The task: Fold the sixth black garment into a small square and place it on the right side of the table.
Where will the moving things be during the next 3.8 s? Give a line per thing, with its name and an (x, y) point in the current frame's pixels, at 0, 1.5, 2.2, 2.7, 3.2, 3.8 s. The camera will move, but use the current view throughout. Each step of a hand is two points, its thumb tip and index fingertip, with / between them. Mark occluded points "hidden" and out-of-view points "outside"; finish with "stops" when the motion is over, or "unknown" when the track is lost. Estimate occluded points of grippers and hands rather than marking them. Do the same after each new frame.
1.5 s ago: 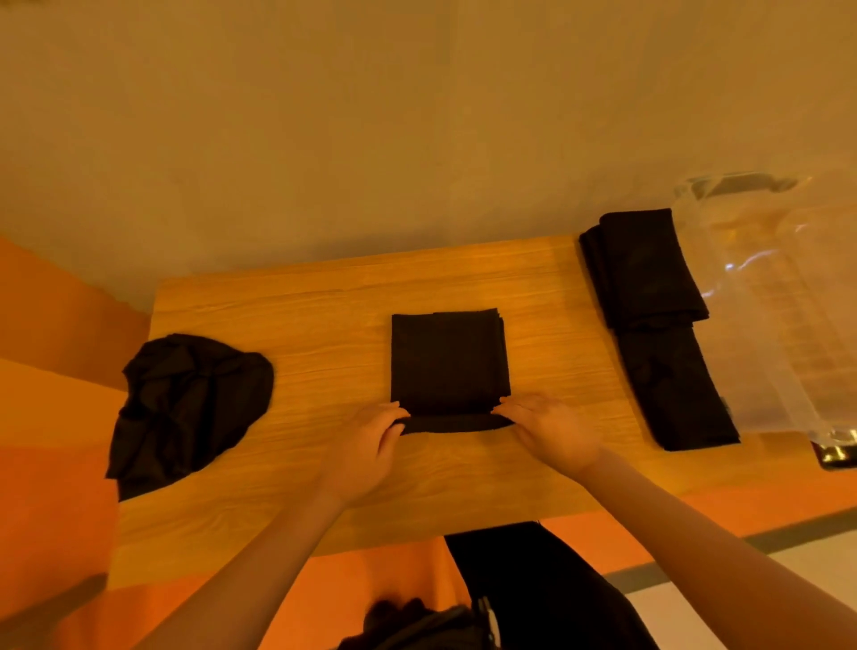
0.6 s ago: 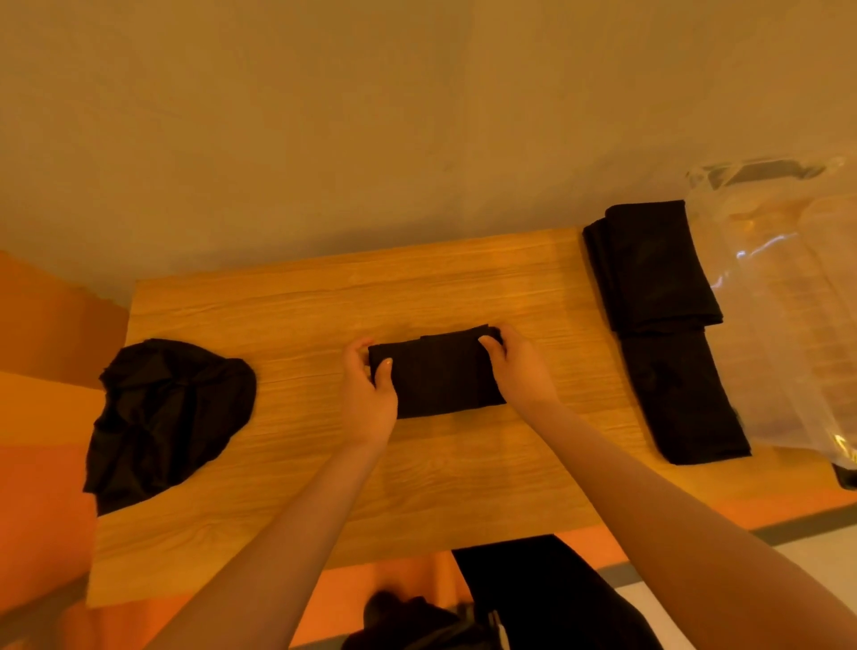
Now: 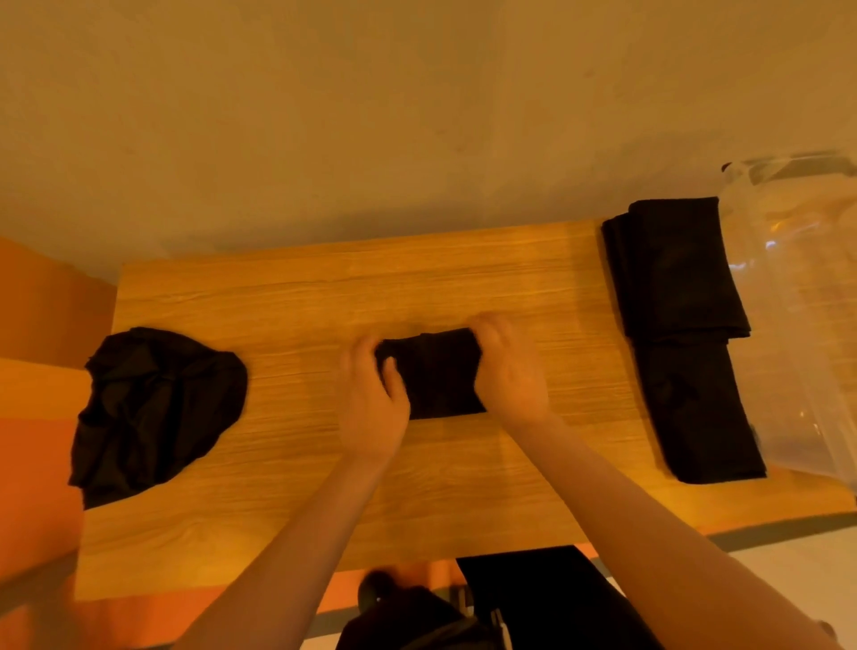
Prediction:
folded black garment: (434, 375) (489, 418) (674, 411) (672, 416) (682, 421) (682, 421)
left hand: (386, 353)/(377, 333) (479, 442)/(488, 419) (696, 370)/(681, 347) (673, 377)/(646, 357) (693, 466)/(704, 401) (466, 415)/(441, 355)
right hand: (488, 346)/(469, 319) (558, 517)/(557, 475) (757, 466)/(749, 457) (764, 467)/(776, 474) (712, 468)/(725, 447) (549, 392)/(553, 365)

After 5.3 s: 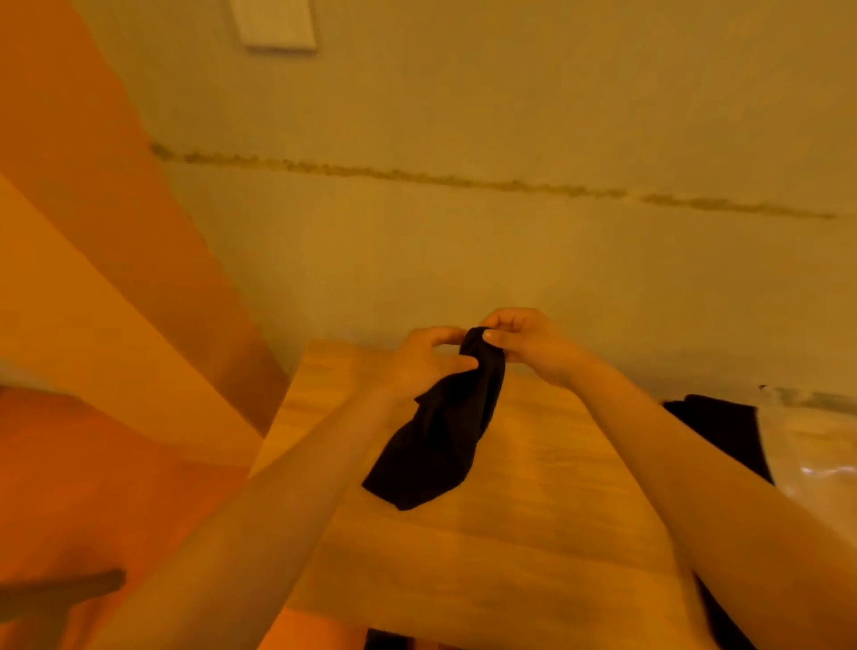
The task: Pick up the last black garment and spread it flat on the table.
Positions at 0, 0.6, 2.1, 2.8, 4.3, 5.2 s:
black sleeveless top: (442, 432) (668, 315) (621, 177) (710, 195) (683, 122) (696, 173)
left hand: (474, 362)/(474, 335) (717, 205)/(706, 187) outside outside outside outside
right hand: (482, 337)/(480, 339) (715, 132)/(700, 150) outside outside outside outside

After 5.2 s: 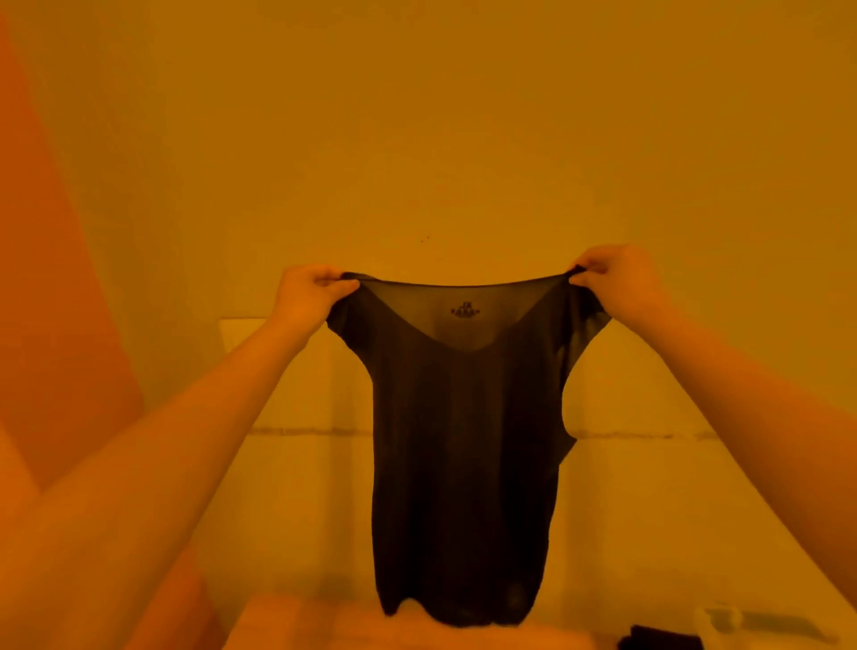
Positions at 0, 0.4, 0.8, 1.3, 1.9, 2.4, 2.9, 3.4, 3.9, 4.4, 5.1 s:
black sleeveless top: (465, 456) (440, 641) outside outside outside outside outside outside outside stops
left hand: (353, 283)/(350, 278) (299, 561)/(296, 565) unknown
right hand: (575, 275)/(568, 271) (625, 573)/(604, 571) outside outside outside (532, 621)/(544, 597) (565, 598)/(564, 596) (563, 593)/(564, 588) (526, 634)/(543, 608) outside outside

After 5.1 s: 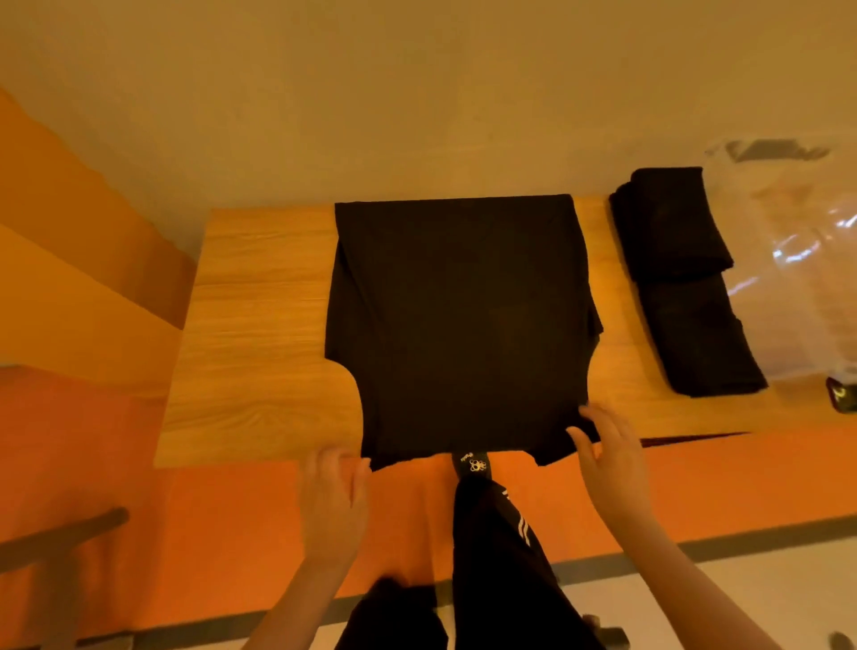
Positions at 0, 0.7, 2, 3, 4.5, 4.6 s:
black sleeveless top: (463, 328) (464, 346) (464, 363) (457, 385) (453, 331) (453, 334)
left hand: (366, 453)/(357, 447) (374, 467)/(381, 455) (321, 504)/(338, 527) (294, 458)/(317, 483) (348, 214)/(353, 223) (342, 225)/(329, 227)
right hand: (572, 426)/(574, 412) (579, 450)/(574, 446) (645, 497)/(630, 473) (678, 463)/(670, 499) (546, 215)/(537, 222) (549, 212)/(547, 205)

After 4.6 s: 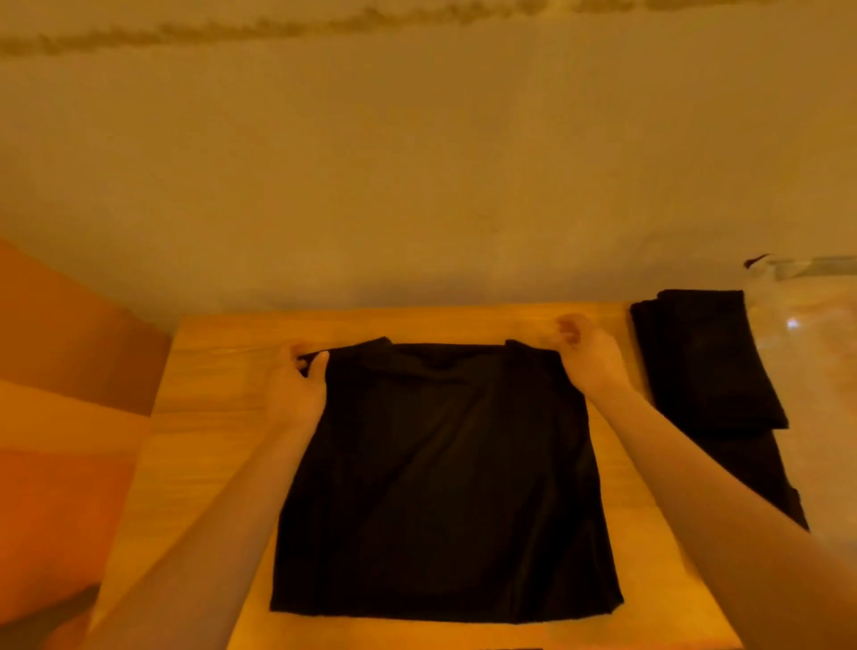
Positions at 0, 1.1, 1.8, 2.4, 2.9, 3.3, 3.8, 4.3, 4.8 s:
black sleeveless top: (446, 480) (451, 473) (449, 502) (436, 382) (430, 271) (425, 352) (416, 205) (449, 178) (431, 434)
left hand: (320, 352)/(307, 348) (360, 555)/(350, 496) outside/(317, 634) (64, 279)/(58, 294) outside outside (25, 66)/(41, 93) (67, 31)/(97, 32) (261, 574)/(270, 551)
right hand: (561, 337)/(559, 322) (527, 526)/(534, 470) (609, 635)/(593, 601) (788, 298)/(740, 294) unknown

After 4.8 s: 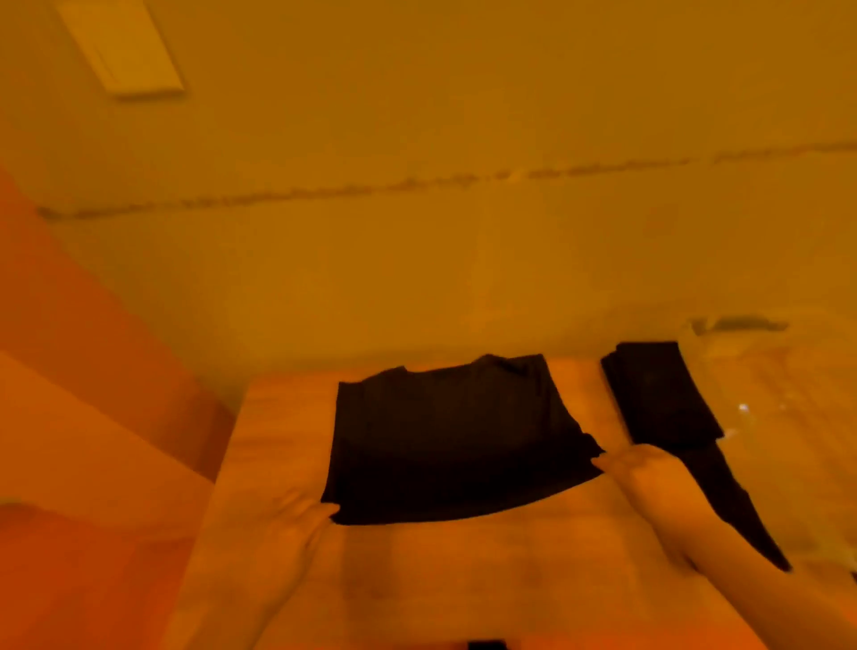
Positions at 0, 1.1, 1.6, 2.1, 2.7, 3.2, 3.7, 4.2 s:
black sleeveless top: (453, 442) (466, 493) (464, 486) (459, 509) (462, 609) (465, 643) (464, 609) (463, 649)
left hand: (321, 559)/(330, 537) (376, 398)/(368, 397) (363, 420)/(366, 418) (328, 530)/(338, 525) outside outside outside outside
right hand: (609, 473)/(606, 494) (512, 400)/(510, 394) (532, 390)/(518, 389) (603, 494)/(579, 505) outside outside outside outside

